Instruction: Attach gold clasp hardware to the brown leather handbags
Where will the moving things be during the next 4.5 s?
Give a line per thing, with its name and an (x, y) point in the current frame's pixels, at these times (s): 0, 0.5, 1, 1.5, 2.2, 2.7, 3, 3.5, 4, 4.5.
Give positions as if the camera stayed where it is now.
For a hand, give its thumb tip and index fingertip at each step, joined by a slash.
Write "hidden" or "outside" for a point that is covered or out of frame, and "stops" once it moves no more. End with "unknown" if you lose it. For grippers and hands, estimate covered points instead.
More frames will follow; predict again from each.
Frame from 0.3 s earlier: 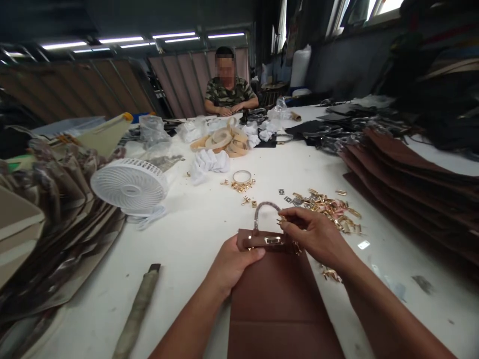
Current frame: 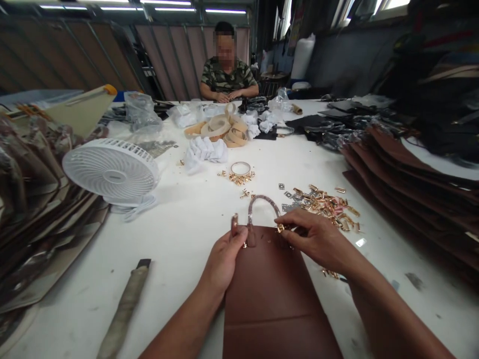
gold clasp piece: (281, 227) (275, 238) (270, 240) (273, 236) (271, 239) (271, 238) (271, 238) (268, 240) stops
left hand: (248, 228)/(255, 233) (244, 232)/(254, 232) (245, 232)/(253, 232) (244, 231)/(254, 231) (244, 232)/(251, 231) (245, 232)/(252, 232) (244, 233)/(251, 233) (242, 232)/(248, 233) stops
right hand: (285, 231)/(274, 225) (281, 239)/(269, 235) (277, 241)/(265, 241) (276, 236)/(267, 233) (275, 240)/(264, 238) (274, 238)/(265, 234) (275, 239)/(266, 237) (271, 243)/(264, 244) stops

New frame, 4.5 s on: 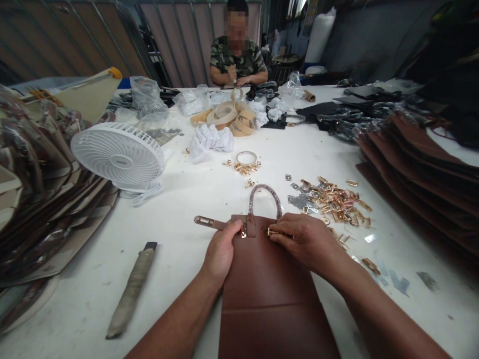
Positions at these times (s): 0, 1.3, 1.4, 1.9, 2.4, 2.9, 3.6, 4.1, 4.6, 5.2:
brown leather handbag panel: (269, 286) (270, 287) (269, 286) (270, 286) (255, 314) outside hidden outside outside outside
gold clasp piece: (270, 231) (268, 231) (267, 231) (259, 243) (250, 257) outside outside outside outside outside
left hand: (242, 220)/(249, 223) (243, 222)/(251, 224) (242, 222)/(251, 224) (244, 221)/(251, 222) (245, 269)/(234, 244) outside unknown
right hand: (273, 234)/(268, 236) (270, 233)/(266, 235) (269, 233)/(264, 234) (269, 235)/(264, 235) (256, 255)/(265, 260) outside outside outside outside outside

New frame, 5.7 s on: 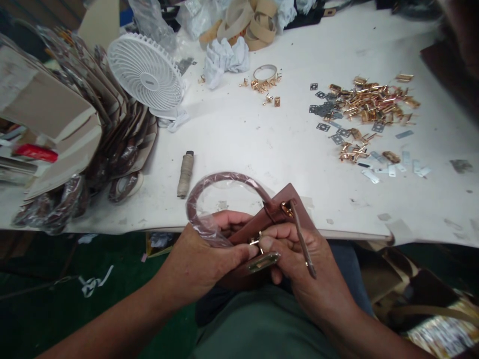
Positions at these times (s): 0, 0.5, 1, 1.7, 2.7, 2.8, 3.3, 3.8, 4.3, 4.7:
brown leather handbag panel: (254, 241) (251, 244) (252, 240) (254, 240) (252, 245) (252, 245) (256, 245) (256, 248) (251, 251) (255, 249)
gold clasp piece: (257, 243) (257, 240) (256, 240) (267, 250) (269, 251) (269, 252) (265, 248) (264, 238) (266, 233) (266, 233)
left hand: (261, 250)/(258, 224) (256, 225)/(254, 228) (254, 225)/(254, 228) (249, 221)/(252, 225) (250, 223)/(251, 226) (250, 223)/(253, 227) (254, 229)/(255, 231) (262, 248)/(271, 227) (253, 247)/(267, 220) (255, 249)/(270, 229)
right hand: (258, 238)/(259, 249) (260, 237)/(260, 248) (262, 238)/(260, 248) (261, 232)/(262, 249) (267, 235)/(267, 251) (267, 236)/(266, 251) (270, 239)/(270, 253) (272, 237)/(277, 237) (284, 242)/(267, 225) (282, 238)/(268, 228)

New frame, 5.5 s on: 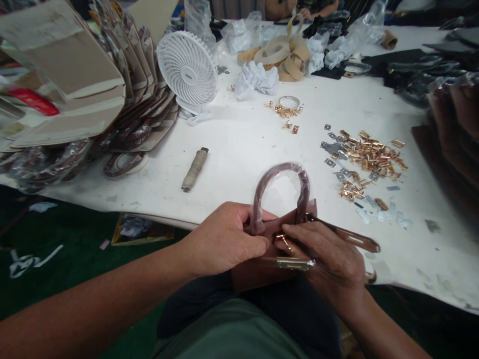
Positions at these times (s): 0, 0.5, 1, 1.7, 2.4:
brown leather handbag panel: (271, 253) (266, 256) (265, 278) (260, 275) hidden
gold clasp piece: (283, 241) (272, 232) (275, 260) (271, 247) hidden
left hand: (274, 250)/(292, 240) (268, 245)/(281, 230) (266, 279)/(281, 250) (235, 283)/(250, 214) unknown
right hand: (285, 241)/(281, 232) (284, 237)/(272, 228) (290, 251)/(292, 200) (293, 228)/(308, 235) unknown

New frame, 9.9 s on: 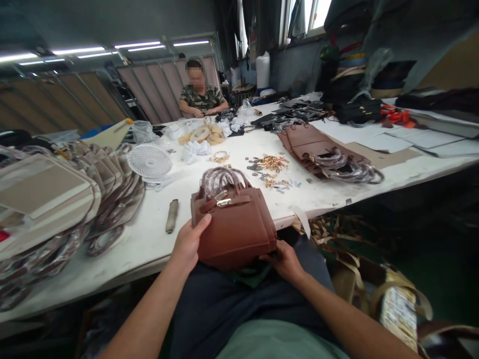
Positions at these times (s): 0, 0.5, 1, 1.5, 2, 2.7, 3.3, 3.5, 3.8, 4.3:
bunch of brown leather handbag panels: (232, 224) (239, 238) (228, 221) (234, 215) (231, 225) stops
gold clasp piece: hidden hidden hidden (273, 179) (278, 179) (213, 203) (202, 207) (201, 207) (200, 206) hidden
left hand: (212, 216)/(211, 213) (217, 230)/(213, 228) (210, 207)/(204, 208) (207, 204)/(198, 203) (210, 205)/(209, 197) (193, 206)/(195, 207) (192, 207)/(199, 211) (193, 206)/(200, 208) (193, 205)/(199, 204) (194, 201)/(199, 199)
right hand: (261, 255)/(262, 250) (269, 248)/(269, 235) (227, 210)/(222, 195) (269, 178)/(269, 177) (273, 179)/(277, 181) (212, 205)/(214, 203) (202, 209)/(201, 206) (201, 209)/(199, 207) (198, 208)/(198, 208) (201, 202)/(198, 203)

